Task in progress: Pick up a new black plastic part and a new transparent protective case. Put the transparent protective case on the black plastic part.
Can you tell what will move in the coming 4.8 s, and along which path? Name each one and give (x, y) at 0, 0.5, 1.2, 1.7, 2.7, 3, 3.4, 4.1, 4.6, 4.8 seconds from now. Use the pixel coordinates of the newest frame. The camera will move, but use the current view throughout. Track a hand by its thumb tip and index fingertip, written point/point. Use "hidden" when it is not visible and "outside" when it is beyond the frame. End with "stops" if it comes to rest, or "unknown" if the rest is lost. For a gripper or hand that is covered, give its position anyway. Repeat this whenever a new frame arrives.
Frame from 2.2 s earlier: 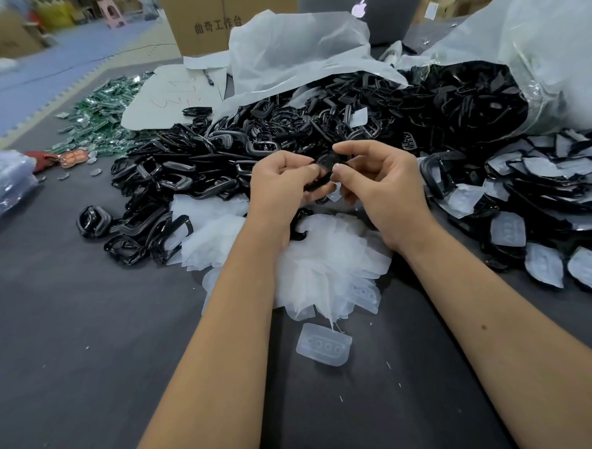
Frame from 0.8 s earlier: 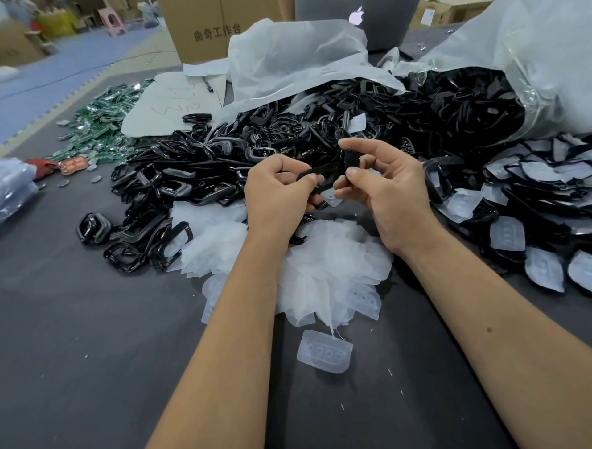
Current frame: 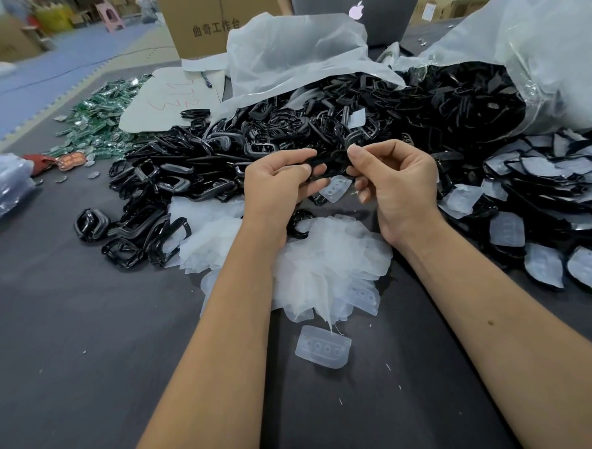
black plastic key fob frame: (324, 164) (323, 164) (321, 172) (329, 170) (334, 176) (334, 174) (330, 171) (289, 156) (289, 142) (298, 147)
small black button insert: (343, 157) (333, 163) (325, 173) (323, 173) (332, 177) (323, 173) (312, 167) (292, 157) (293, 142) (302, 147)
transparent protective case: hidden hidden hidden hidden hidden hidden hidden hidden (322, 182) (332, 164)
left hand: (303, 174)/(314, 160) (313, 167)/(323, 152) (309, 167)/(324, 162) (308, 170)/(326, 163) (320, 175)/(329, 168) (321, 181)/(326, 170) (322, 180)/(322, 170) (283, 162)/(281, 150) (283, 151)/(279, 143) (292, 154)/(287, 146)
right hand: (349, 151)/(359, 158) (344, 155)/(346, 158) (334, 161)/(337, 163) (329, 165)/(346, 170) (331, 176)/(334, 167) (331, 178)/(340, 168) (333, 176)/(337, 167) (302, 225)/(319, 220) (329, 178)/(330, 183) (340, 163)/(340, 174)

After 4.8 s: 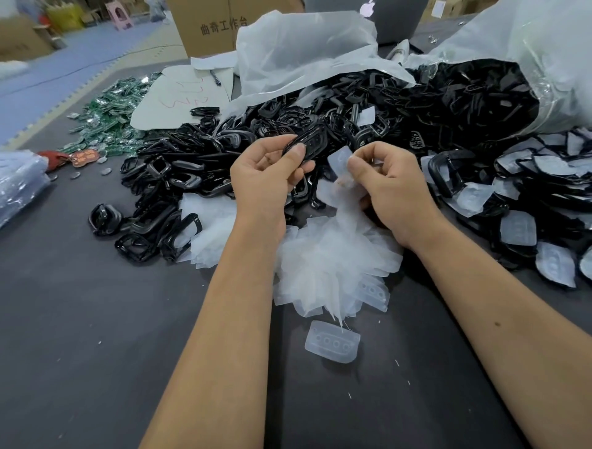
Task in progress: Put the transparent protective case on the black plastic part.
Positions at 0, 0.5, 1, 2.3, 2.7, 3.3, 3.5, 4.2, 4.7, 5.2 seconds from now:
black plastic key fob frame: (308, 144) (340, 182) (309, 182) (321, 162) (326, 169) (327, 172) stops
small black button insert: (312, 144) (344, 184) (309, 184) (323, 163) hidden hidden hidden hidden hidden hidden
transparent protective case: (341, 161) (347, 155) (371, 146) (381, 135) (336, 168) (332, 172) stops
left hand: (302, 151)/(297, 143) (333, 187)/(333, 176) (307, 183)/(311, 169) (310, 169)/(314, 152) (313, 181)/(327, 158) (322, 179)/(332, 160) (320, 181)/(331, 162) (325, 176)/(331, 163) (324, 175)/(330, 164) (320, 175)/(327, 165)
right hand: (350, 160)/(350, 171) (357, 150)/(358, 166) (380, 141)/(381, 149) (397, 122)/(380, 122) (342, 165)/(348, 164) (342, 158)/(353, 167) (345, 156)/(354, 166) (343, 158)/(352, 170) stops

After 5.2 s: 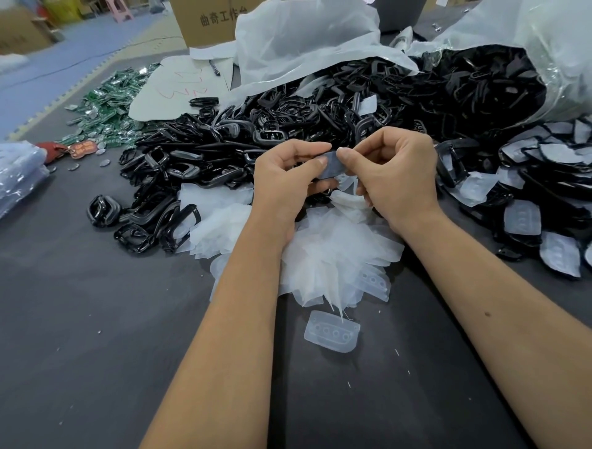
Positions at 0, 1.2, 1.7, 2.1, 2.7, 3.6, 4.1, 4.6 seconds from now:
black plastic key fob frame: (329, 164) (336, 160) (335, 164) (336, 162) (336, 160) (330, 159) (327, 136) (327, 140)
transparent protective case: (331, 165) (336, 162) (337, 165) (336, 164) (335, 163) (318, 157) hidden hidden
left hand: (321, 165)/(327, 154) (329, 163)/(331, 151) (326, 163)/(327, 155) (329, 164)/(329, 154) (332, 165)/(330, 153) (295, 146)/(314, 155) (314, 144)/(323, 146) (329, 153)/(332, 147)
right hand: (339, 147)/(354, 160) (342, 153)/(348, 158) (349, 152)/(345, 160) (339, 159)/(343, 160) (341, 154)/(349, 158) (331, 164)/(328, 153) (346, 149)/(336, 144) (344, 152)/(345, 145)

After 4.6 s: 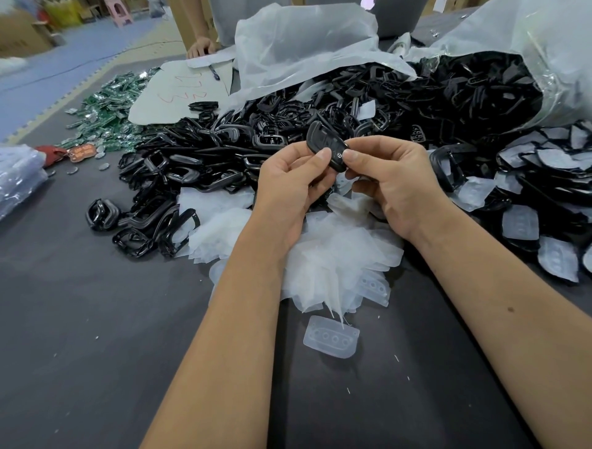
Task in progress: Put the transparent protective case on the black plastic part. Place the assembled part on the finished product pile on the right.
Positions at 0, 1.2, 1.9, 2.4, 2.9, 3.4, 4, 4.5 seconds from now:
black plastic key fob frame: (327, 145) (333, 163) (337, 169) (336, 172) (333, 172) (330, 173) (328, 178) (328, 182)
transparent protective case: hidden (334, 164) (338, 171) (338, 173) (335, 173) (332, 174) (330, 178) (328, 182)
left hand: (328, 158)/(331, 152) (328, 167)/(330, 155) (330, 169)/(331, 161) (328, 171)/(330, 162) (330, 173)/(328, 162) (329, 175)/(322, 167) (322, 178)/(315, 169) (316, 187)/(313, 173)
right hand: (343, 157)/(344, 150) (350, 158)/(347, 157) (345, 164)/(346, 165) (351, 159)/(348, 167) (341, 161)/(349, 166) (344, 161)/(348, 153) (326, 192)/(332, 164) (324, 195)/(327, 165)

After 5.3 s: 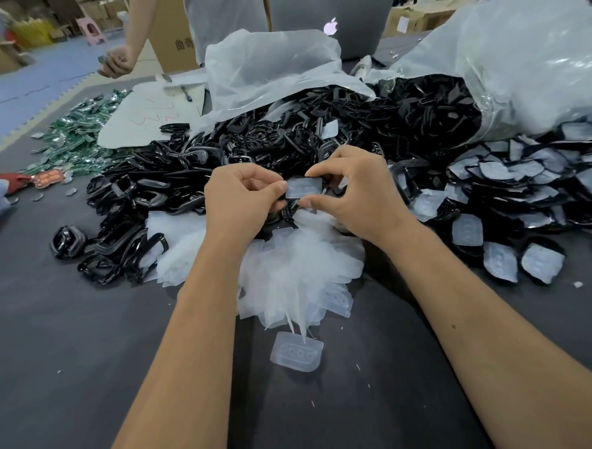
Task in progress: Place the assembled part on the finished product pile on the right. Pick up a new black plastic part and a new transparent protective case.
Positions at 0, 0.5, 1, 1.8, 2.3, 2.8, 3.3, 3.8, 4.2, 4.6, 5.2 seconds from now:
black plastic key fob frame: (303, 189) (485, 159) hidden hidden hidden hidden hidden hidden hidden hidden hidden
transparent protective case: (303, 188) (486, 157) hidden hidden hidden hidden hidden hidden hidden hidden hidden
black plastic key fob frame: hidden hidden hidden hidden (299, 179) (276, 166) (276, 171) (280, 177) (291, 173) stops
small black button insert: hidden hidden hidden hidden hidden hidden hidden (305, 171) (317, 164) (318, 162) (304, 177)
left hand: (281, 187)/(281, 185) (452, 153)/(463, 147) (386, 165)/(400, 161) (278, 193)/(285, 185) (289, 174)/(291, 168) (265, 174)/(262, 163) (268, 181)/(267, 165) (270, 183)/(278, 166) (273, 189)/(281, 170) (272, 197)/(281, 169) (281, 195)/(286, 167)
right hand: (298, 199)/(308, 172) (469, 164)/(484, 142) (446, 146)/(456, 138) (332, 170)/(322, 165) (323, 183)/(316, 177) (316, 195)/(306, 179) (314, 171)/(324, 178) (317, 172)/(305, 166) (328, 171)/(311, 146) (330, 168)/(325, 158) (316, 170)/(321, 170)

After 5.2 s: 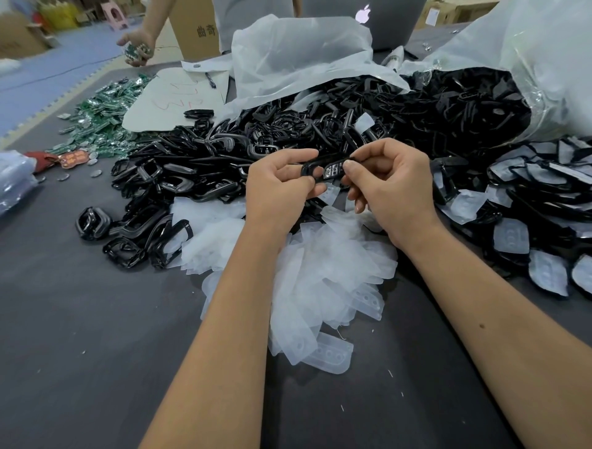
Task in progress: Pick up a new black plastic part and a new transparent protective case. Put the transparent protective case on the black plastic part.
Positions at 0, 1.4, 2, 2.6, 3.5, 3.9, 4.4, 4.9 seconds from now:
black plastic key fob frame: (319, 169) (323, 166) (324, 167) (324, 175) (323, 169) (290, 158) (299, 158) (326, 181)
small black button insert: (334, 170) (329, 172) (330, 167) (324, 177) (325, 174) (294, 159) (303, 159) (331, 183)
transparent protective case: (329, 193) (329, 193) (329, 193) (329, 193) (329, 193) (329, 193) (334, 191) (347, 179)
left hand: (309, 188)/(316, 159) (313, 177)/(315, 160) (307, 172)/(313, 156) (302, 181)/(318, 160) (318, 177)/(318, 165) (287, 165)/(284, 153) (297, 165)/(293, 154) (321, 188)/(323, 175)
right hand: (348, 164)/(353, 163) (341, 166)/(344, 176) (345, 163)/(348, 174) (341, 168)/(345, 180) (333, 164)/(340, 167) (326, 197)/(328, 176) (330, 183)/(348, 191) (348, 151)/(350, 180)

